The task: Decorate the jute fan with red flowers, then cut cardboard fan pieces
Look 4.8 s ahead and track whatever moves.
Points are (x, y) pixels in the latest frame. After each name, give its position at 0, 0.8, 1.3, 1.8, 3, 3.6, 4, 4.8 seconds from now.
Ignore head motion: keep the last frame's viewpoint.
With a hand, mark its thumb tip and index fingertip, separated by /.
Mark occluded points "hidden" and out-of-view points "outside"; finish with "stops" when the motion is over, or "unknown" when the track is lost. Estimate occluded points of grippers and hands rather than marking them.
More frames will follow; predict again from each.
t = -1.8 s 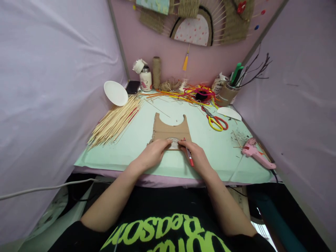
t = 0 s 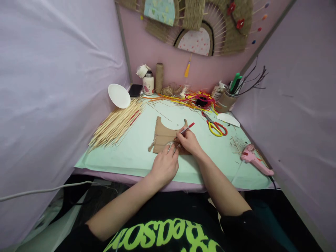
red pen: (185, 131) (183, 131) (183, 132) (183, 132) (190, 131) (187, 151) (187, 151) (203, 144)
left hand: (177, 159)/(178, 149) (177, 159)/(178, 148) (177, 159)/(178, 147) (177, 159)/(178, 148) (177, 159)/(178, 148) (181, 163)/(178, 149) (186, 165)/(179, 149) (185, 163)/(179, 147)
right hand: (177, 132)/(179, 135) (176, 133)/(178, 137) (176, 134)/(178, 137) (176, 134)/(178, 137) (181, 129)/(180, 131) (180, 148)/(178, 146) (180, 148)/(178, 147) (196, 135)/(192, 133)

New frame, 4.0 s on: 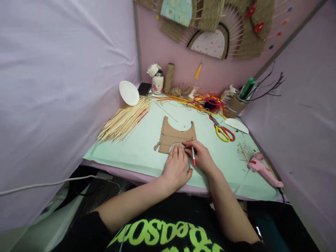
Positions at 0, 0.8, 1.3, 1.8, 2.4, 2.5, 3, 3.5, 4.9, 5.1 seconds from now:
red pen: (193, 153) (211, 148) (186, 136) (173, 137) (171, 138) (170, 138) (173, 135) (180, 133) (202, 154) (201, 158)
right hand: (186, 149)/(184, 148) (204, 138)/(200, 135) (176, 140)/(180, 139) (168, 139)/(171, 144) (166, 140)/(170, 146) (165, 141)/(170, 146) (168, 136)/(172, 141) (174, 134)/(176, 138) (196, 151)/(197, 156) (197, 154)/(197, 158)

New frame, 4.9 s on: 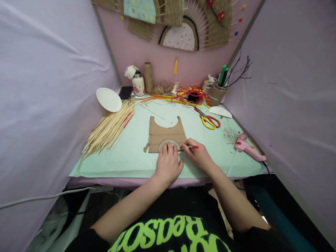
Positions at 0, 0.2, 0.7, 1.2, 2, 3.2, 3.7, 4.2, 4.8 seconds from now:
red pen: (190, 147) (189, 150) (193, 149) (185, 156) (187, 153) (173, 154) (184, 152) (193, 151) (196, 150)
left hand: (181, 158)/(175, 144) (181, 159)/(175, 145) (181, 159)/(175, 144) (177, 154)/(174, 144) (167, 144)/(172, 143) stops
right hand: (184, 145)/(185, 149) (184, 147)/(186, 152) (186, 147)/(182, 142) (180, 152)/(176, 146) (180, 149)/(175, 145) (167, 153)/(164, 154) (177, 151)/(175, 152) (184, 149)/(184, 151) (188, 148)/(187, 151)

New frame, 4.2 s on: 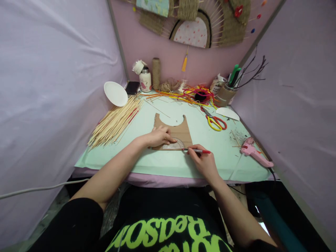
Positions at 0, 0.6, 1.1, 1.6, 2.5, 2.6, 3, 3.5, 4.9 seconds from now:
clear plastic protractor: (174, 144) (174, 144) (173, 145) (171, 145) (204, 126) (204, 128) (202, 129) (169, 131) (170, 131)
red pen: (197, 151) (201, 150) (206, 149) (183, 141) (218, 132) (218, 132) (215, 132) (180, 126) (185, 127)
left hand: (171, 142)/(176, 142) (171, 143)/(176, 142) (171, 142)/(176, 141) (171, 143)/(177, 142) (158, 120)/(158, 119) (157, 120)/(156, 117) stops
right hand: (189, 148)/(188, 150) (193, 148)/(191, 151) (197, 144)/(195, 148) (176, 149)/(177, 141) (204, 131)/(212, 127) (205, 132)/(213, 128) (204, 133)/(209, 129) (174, 133)/(174, 125) (177, 135)/(178, 129)

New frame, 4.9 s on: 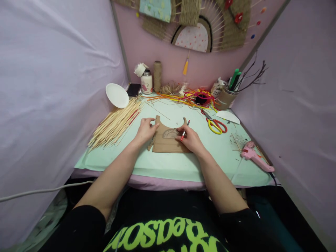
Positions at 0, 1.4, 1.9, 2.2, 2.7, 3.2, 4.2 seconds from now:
notched brown cardboard piece: (171, 138) (169, 128) (172, 123) (180, 112) (154, 101) (158, 104) (148, 78)
clear plastic protractor: (171, 134) (198, 130) stops
red pen: (185, 130) (211, 124) (202, 125) (209, 124) (187, 126) (185, 130) (185, 130)
red and yellow scissors: (214, 124) (214, 124) (214, 124) (214, 124) (214, 124) (211, 121) (182, 121)
left hand: (158, 124)/(155, 119) (156, 120)/(154, 113) (151, 111)/(151, 110) (162, 119)/(163, 118) (151, 110)/(150, 106) (153, 113)/(153, 108) (148, 93)/(144, 88)
right hand: (177, 137)/(178, 131) (204, 122)/(211, 122) (189, 124)/(197, 124) (194, 119)/(201, 123) (186, 131)/(180, 126) (216, 128)/(216, 126) (173, 127)/(173, 124)

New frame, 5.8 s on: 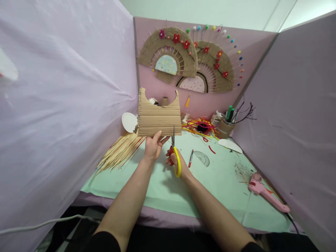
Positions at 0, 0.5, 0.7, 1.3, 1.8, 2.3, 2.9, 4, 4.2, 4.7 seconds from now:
notched brown cardboard piece: (160, 119) (160, 119) (160, 119) (162, 121) (162, 122) (162, 121) (163, 122) stops
left hand: (162, 131)/(159, 124) (163, 131)/(158, 124) (163, 131)/(159, 124) (165, 132)/(160, 127) (164, 132)/(160, 127) (164, 132)/(161, 127) (165, 132)/(161, 128) (164, 133)/(161, 127) (163, 132)/(161, 128) (167, 134)/(163, 130)
right hand: (170, 153)/(168, 152) (171, 152)/(168, 152) (171, 152)/(168, 153) (171, 152)/(170, 157) (171, 152)/(170, 157) (171, 153)/(169, 156) (171, 153)/(170, 157) (171, 154)/(171, 161) (170, 155)/(172, 162) (171, 154)/(170, 159)

